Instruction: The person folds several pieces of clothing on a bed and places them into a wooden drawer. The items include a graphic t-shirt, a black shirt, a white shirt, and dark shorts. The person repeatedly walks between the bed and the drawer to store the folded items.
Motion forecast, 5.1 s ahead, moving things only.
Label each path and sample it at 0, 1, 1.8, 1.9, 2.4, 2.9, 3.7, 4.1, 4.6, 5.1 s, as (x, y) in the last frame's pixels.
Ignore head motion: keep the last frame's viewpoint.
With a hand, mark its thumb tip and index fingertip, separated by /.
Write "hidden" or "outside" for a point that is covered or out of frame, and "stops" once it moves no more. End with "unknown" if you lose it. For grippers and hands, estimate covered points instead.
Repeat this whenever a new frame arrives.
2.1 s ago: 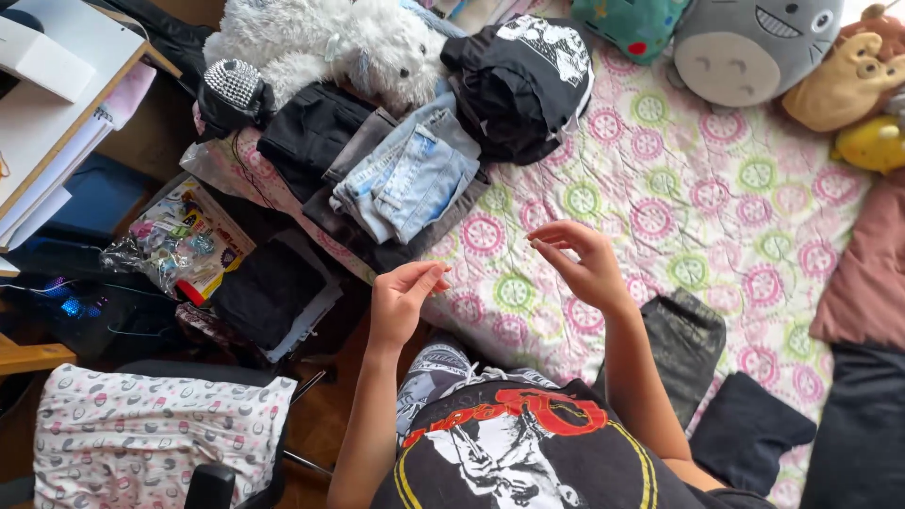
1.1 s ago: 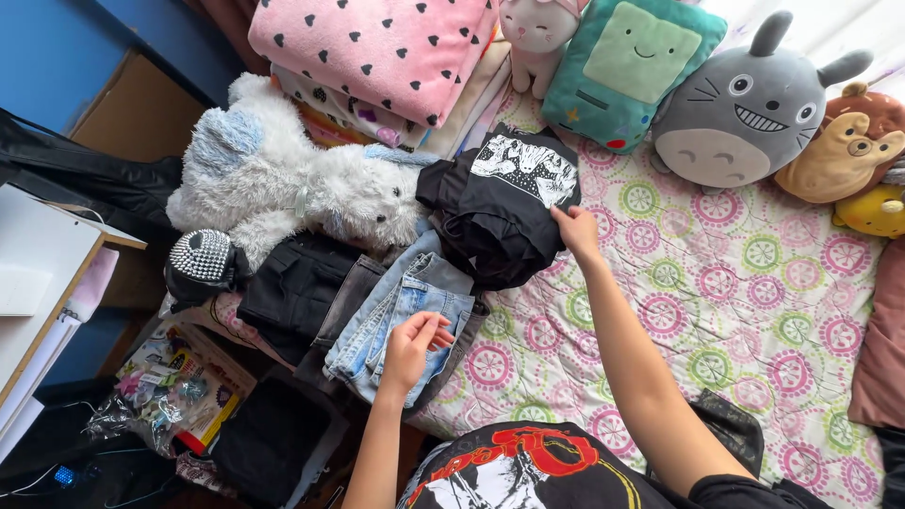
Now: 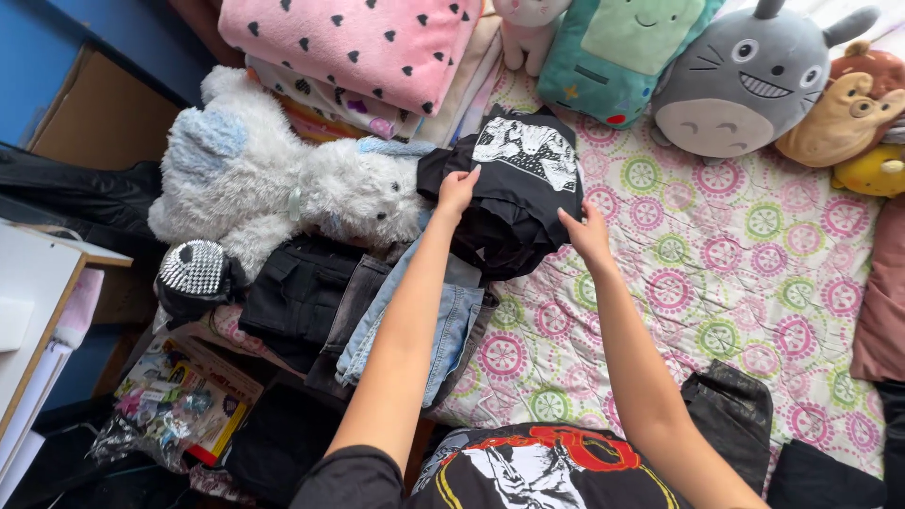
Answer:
black t-shirt with white graphic print: (520, 173) (589, 287) (645, 404) (656, 417) (765, 483) (687, 433) (665, 461) (674, 487) (659, 445) (739, 448)
left hand: (482, 168)/(471, 173) (538, 297)/(539, 287) (627, 423)/(610, 384) (642, 431)/(626, 399) outside/(730, 498) outside (701, 493)/(699, 488) (654, 480)/(663, 485) (646, 455)/(635, 430) (696, 454)/(710, 446)
right hand: (556, 210)/(576, 202) (568, 304)/(538, 304) (677, 441)/(675, 392) (692, 434)/(697, 411) (805, 473)/(811, 458) (723, 429)/(687, 417) (770, 439)/(707, 393) (768, 476)/(699, 446) (735, 452)/(685, 426) outside/(811, 502)

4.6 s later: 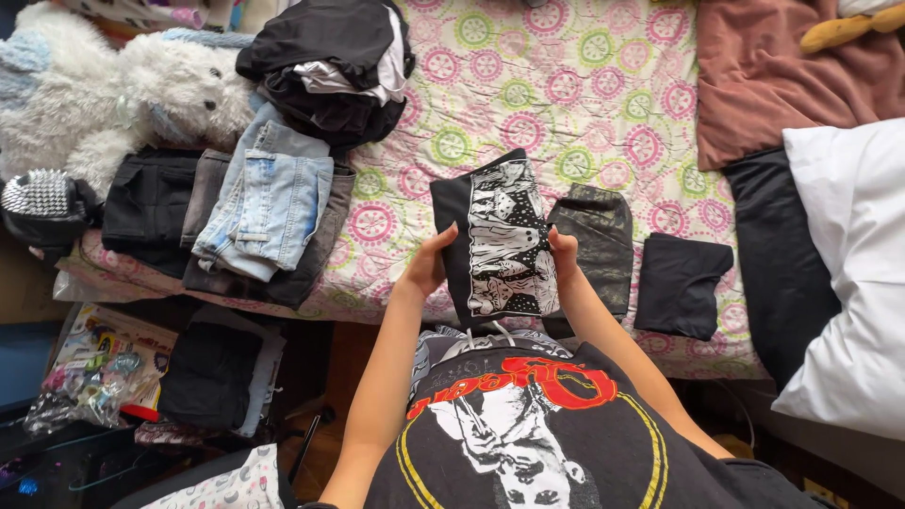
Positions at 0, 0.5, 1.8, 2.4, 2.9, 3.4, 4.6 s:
black t-shirt with white graphic print: (496, 238) (554, 213) (698, 277) stops
left hand: (456, 225)/(464, 223) (515, 225)/(529, 218) (520, 237)/(525, 241) (323, 196)/(336, 198) (265, 156)/(281, 160) (275, 54)/(263, 47) (261, 57)/(269, 86)
right hand: (556, 222)/(519, 217) (664, 254)/(600, 226) (625, 235)/(605, 241) (388, 176)/(378, 180) (320, 134)/(311, 137) (399, 80)/(387, 77) (358, 88)/(344, 88)

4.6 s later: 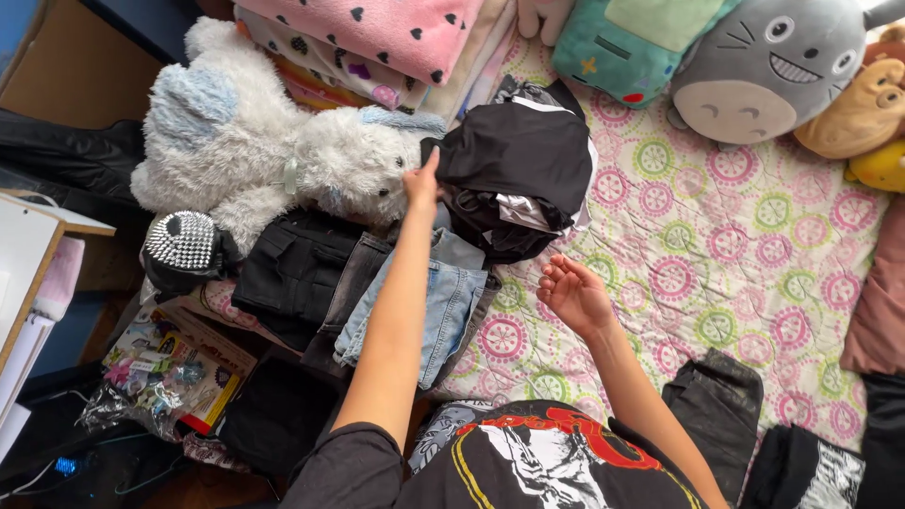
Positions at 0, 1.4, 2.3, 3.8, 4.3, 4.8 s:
black shorts: (512, 153) (492, 208) (571, 299) (676, 484) (672, 505) (675, 470)
left hand: (438, 149)/(429, 170) (447, 287)/(432, 279) (635, 410)/(658, 392) (612, 476)/(614, 457) outside/(629, 503) (622, 477)/(599, 484)
right hand: (568, 258)/(554, 254) (507, 235)/(499, 232) (613, 352)/(634, 329) (772, 484)/(775, 490) outside/(757, 496) (801, 493)/(789, 484)

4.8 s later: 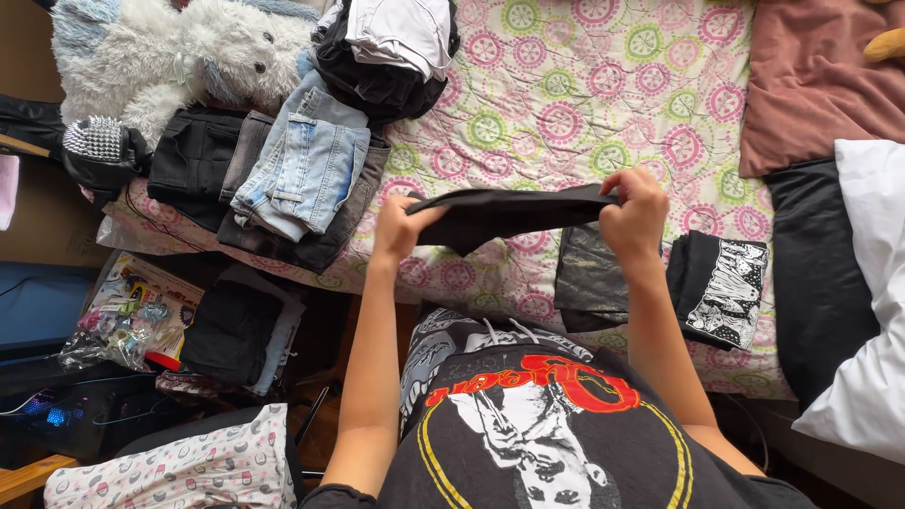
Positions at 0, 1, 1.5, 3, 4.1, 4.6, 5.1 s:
black shorts: (506, 215) (528, 227) (510, 208) (484, 252) (468, 234) (471, 242) (486, 226)
left hand: (443, 214)/(429, 229) (408, 207)/(419, 204) (368, 215)/(367, 203) (405, 238)/(400, 245) (415, 293)/(406, 287) (411, 295)/(405, 287) (464, 292)/(463, 292)
right hand: (618, 205)/(601, 194) (633, 212)/(631, 210) (660, 206)/(645, 187) (563, 254)/(576, 254) (423, 173)/(440, 159) (435, 166)/(442, 161) (479, 153)/(478, 143)

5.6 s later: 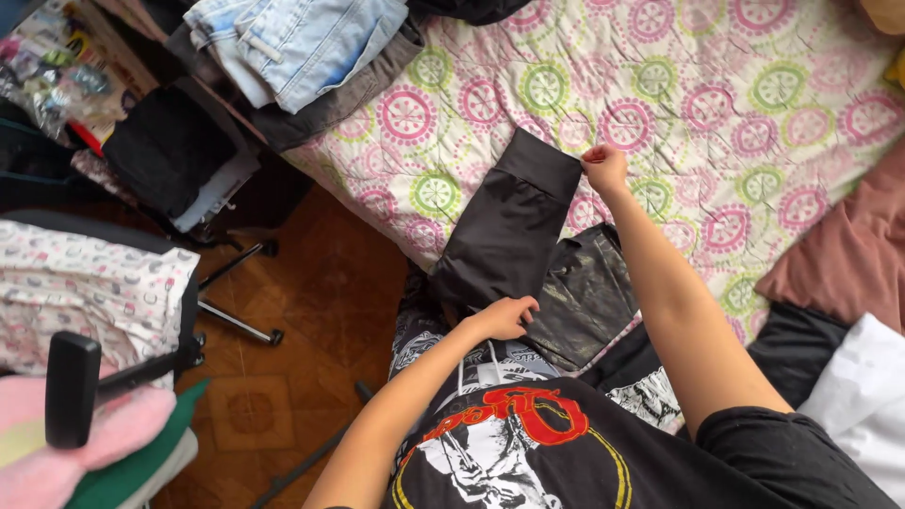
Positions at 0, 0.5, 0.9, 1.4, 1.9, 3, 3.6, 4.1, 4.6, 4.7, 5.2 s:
black shorts: (509, 226) (520, 243) (511, 250) (493, 160) (477, 184) (488, 220) (651, 308) (592, 317) stops
left hand: (521, 333)/(535, 311) (484, 258)/(465, 246) (468, 272)/(459, 273) (388, 157)/(383, 155) (469, 173)/(465, 181) (444, 212)/(432, 220) (623, 278)/(617, 246) (553, 325)/(547, 303) (517, 292)/(515, 281) (497, 252)/(498, 249) (399, 41)/(400, 45)
right hand: (581, 162)/(586, 155) (556, 195)/(578, 170) (526, 192)/(540, 171) (564, 113)/(584, 103) (456, 229)/(459, 191) (481, 235)/(493, 237) (637, 316)/(643, 318) (565, 348)/(564, 348) (587, 296)/(586, 299) (576, 266)/(575, 269) (502, 94)/(497, 96)

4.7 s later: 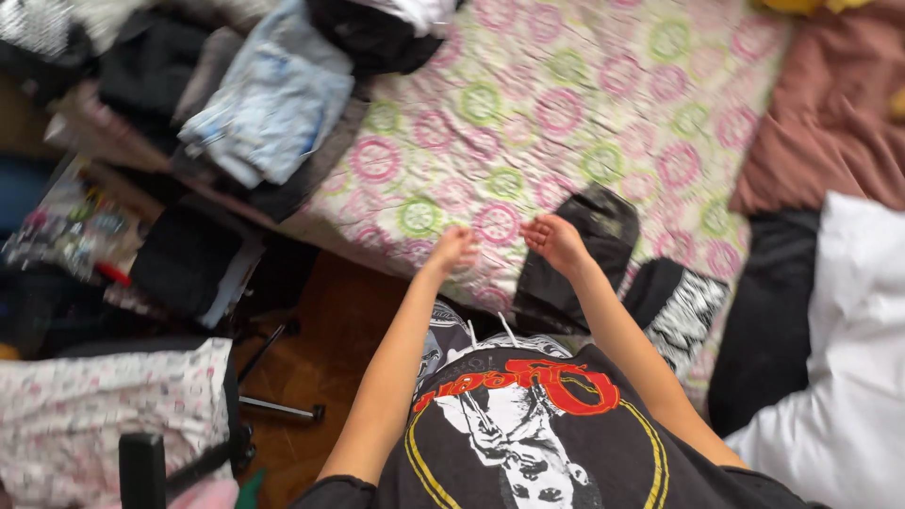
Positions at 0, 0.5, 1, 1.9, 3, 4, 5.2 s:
white shirt: (410, 11) (410, 11) outside outside (413, 129) (432, 213) (432, 205)
left hand: (473, 232)/(474, 231) (333, 79)/(336, 83) outside/(351, 8) outside (351, 131)/(382, 130) (394, 217)/(415, 201) (411, 189)/(423, 177)
right hand: (538, 215)/(539, 218) (423, 91)/(420, 94) (409, 79)/(403, 80) outside (470, 132)/(474, 82) (475, 179)/(449, 192) (436, 268)/(394, 229)

